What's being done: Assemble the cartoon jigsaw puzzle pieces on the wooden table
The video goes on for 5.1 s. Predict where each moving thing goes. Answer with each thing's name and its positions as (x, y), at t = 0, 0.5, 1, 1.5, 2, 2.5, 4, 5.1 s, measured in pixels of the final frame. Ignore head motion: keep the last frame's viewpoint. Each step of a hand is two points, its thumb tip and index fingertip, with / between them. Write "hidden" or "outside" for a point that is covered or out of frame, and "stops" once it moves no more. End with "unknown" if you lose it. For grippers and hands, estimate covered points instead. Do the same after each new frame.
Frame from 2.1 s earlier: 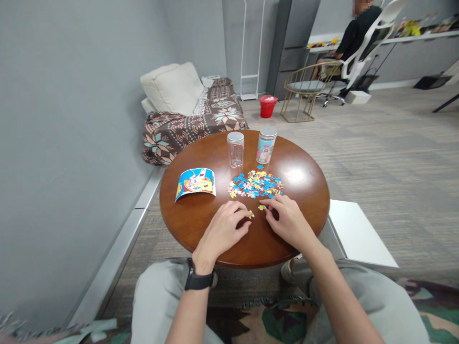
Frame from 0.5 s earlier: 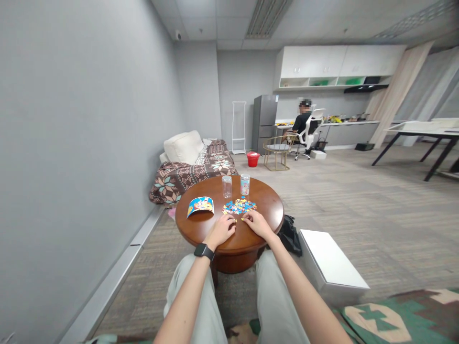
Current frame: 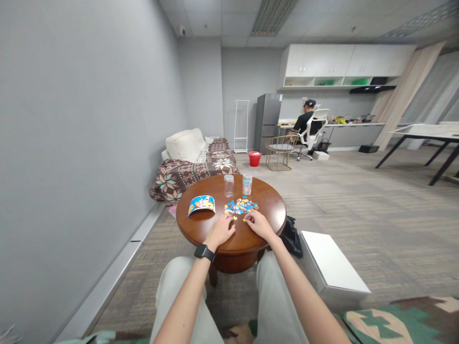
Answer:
right hand: (246, 220)/(245, 221) (247, 221)/(245, 221) (249, 219)/(246, 220) (257, 217)/(251, 215) (258, 218)/(252, 210) (252, 217)/(247, 212) (249, 217)/(245, 211) (250, 217)/(248, 208)

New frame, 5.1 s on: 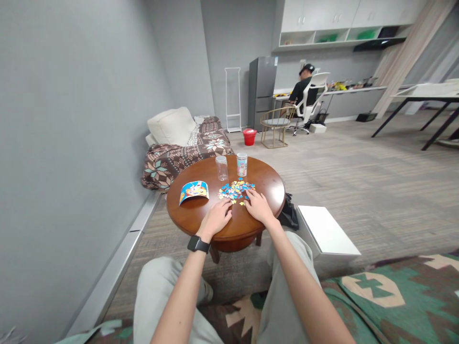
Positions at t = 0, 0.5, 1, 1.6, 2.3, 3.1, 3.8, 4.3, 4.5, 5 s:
right hand: (246, 201)/(244, 191) (246, 201)/(244, 190) (247, 201)/(243, 194) (245, 202)/(242, 196) (245, 202)/(241, 196) (245, 200)/(242, 204) (242, 205)/(239, 205) (246, 201)/(242, 201) (247, 199)/(244, 197) (248, 200)/(246, 201)

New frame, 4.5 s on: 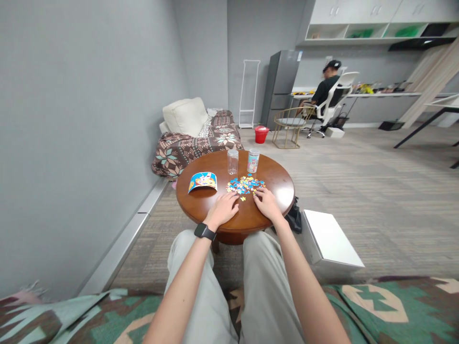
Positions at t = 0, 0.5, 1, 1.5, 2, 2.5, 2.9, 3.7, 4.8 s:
left hand: (236, 205)/(239, 197) (236, 205)/(236, 195) (236, 204)/(234, 197) (236, 204)/(234, 195) (235, 203)/(231, 193) (235, 203)/(232, 192) (230, 198)/(229, 191) (227, 186)/(229, 181) (237, 206)/(236, 202)

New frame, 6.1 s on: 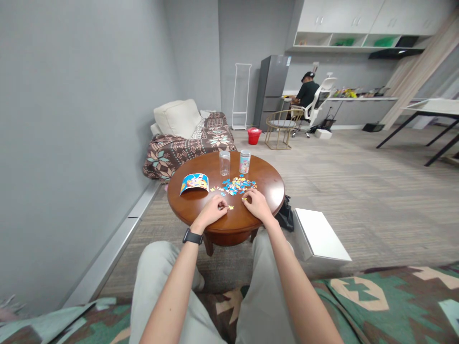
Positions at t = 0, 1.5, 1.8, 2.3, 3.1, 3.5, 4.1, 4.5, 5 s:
left hand: (226, 209)/(227, 209) (227, 207)/(225, 207) (227, 206)/(226, 206) (223, 204)/(223, 203) (224, 205)/(224, 205) (223, 204)/(224, 205) (224, 205)/(224, 205) (225, 204)/(221, 193) (226, 203)/(225, 195)
right hand: (244, 199)/(243, 200) (245, 199)/(243, 199) (245, 200)/(244, 200) (255, 197)/(253, 196) (247, 198)/(246, 197) (247, 198)/(247, 195) (247, 198)/(246, 195) (244, 202)/(240, 197) (243, 200)/(242, 199)

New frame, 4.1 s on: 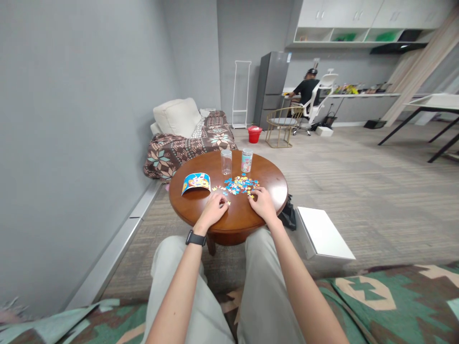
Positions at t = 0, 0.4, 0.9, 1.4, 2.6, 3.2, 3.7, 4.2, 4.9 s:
left hand: (226, 204)/(227, 205) (228, 203)/(223, 192) (229, 202)/(227, 195) (229, 204)/(228, 195) (228, 205)/(227, 203) stops
right hand: (250, 197)/(248, 194) (246, 201)/(243, 196) (246, 199)/(245, 199) (248, 199)/(246, 199) (253, 197)/(249, 198) (258, 198)/(251, 207) unknown

